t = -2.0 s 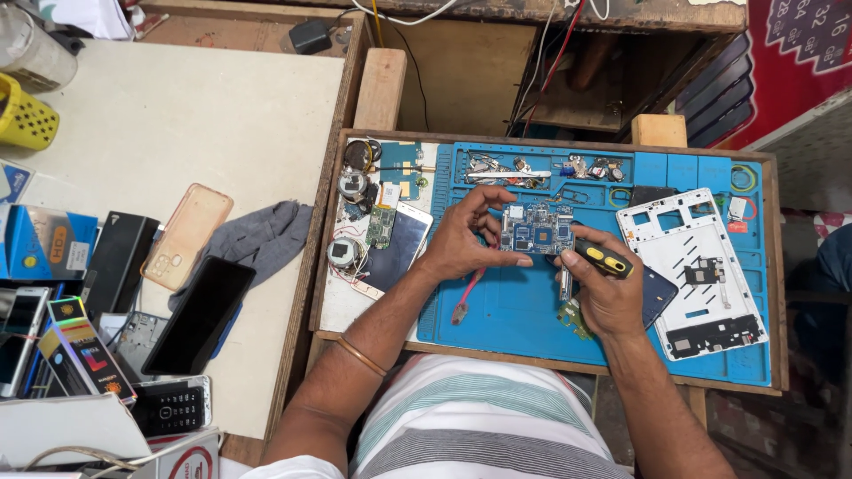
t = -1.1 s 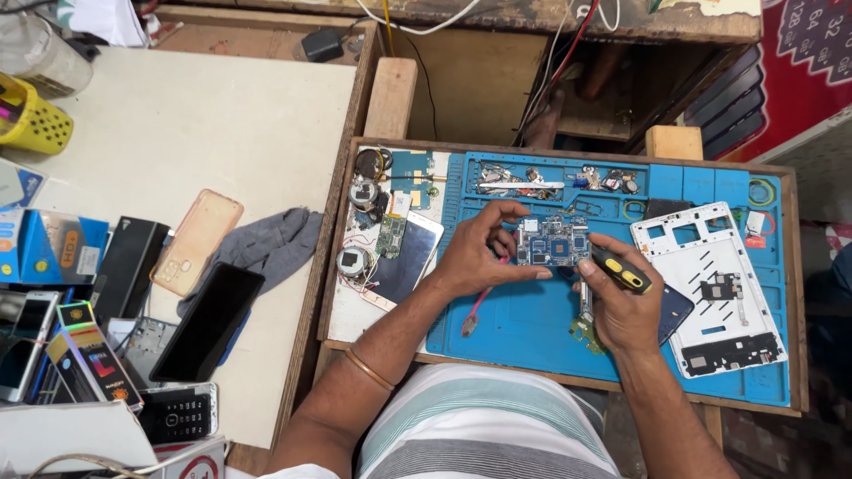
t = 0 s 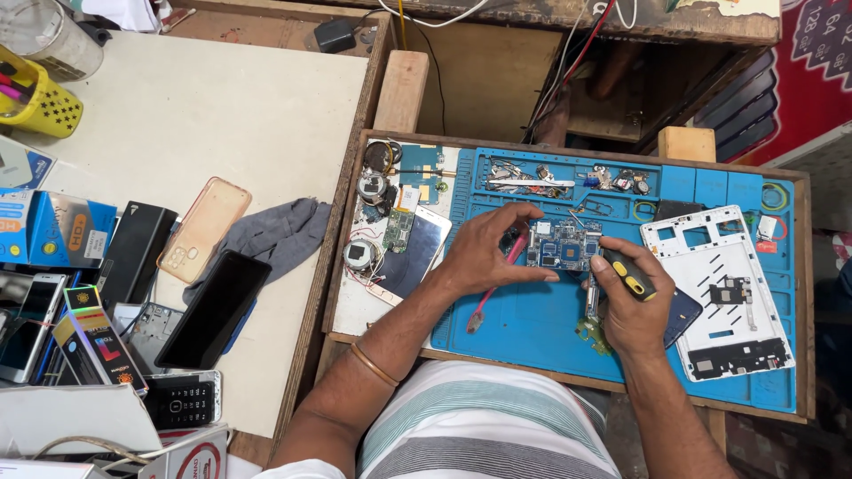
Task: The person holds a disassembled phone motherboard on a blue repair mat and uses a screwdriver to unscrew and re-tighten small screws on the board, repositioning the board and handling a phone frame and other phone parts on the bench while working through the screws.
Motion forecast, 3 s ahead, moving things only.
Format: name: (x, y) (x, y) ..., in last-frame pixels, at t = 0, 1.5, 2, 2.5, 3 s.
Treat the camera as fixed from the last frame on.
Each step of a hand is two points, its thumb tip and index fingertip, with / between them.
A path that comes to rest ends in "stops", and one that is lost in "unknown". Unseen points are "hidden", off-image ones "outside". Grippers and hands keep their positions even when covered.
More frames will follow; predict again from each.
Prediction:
black and yellow screwdriver: (623, 271) (592, 290) (595, 290) (606, 276) (604, 276)
right hand: (594, 262)/(602, 243) (576, 290)/(578, 267) (580, 290)/(580, 270) (593, 277)/(594, 259) (590, 276)/(594, 257)

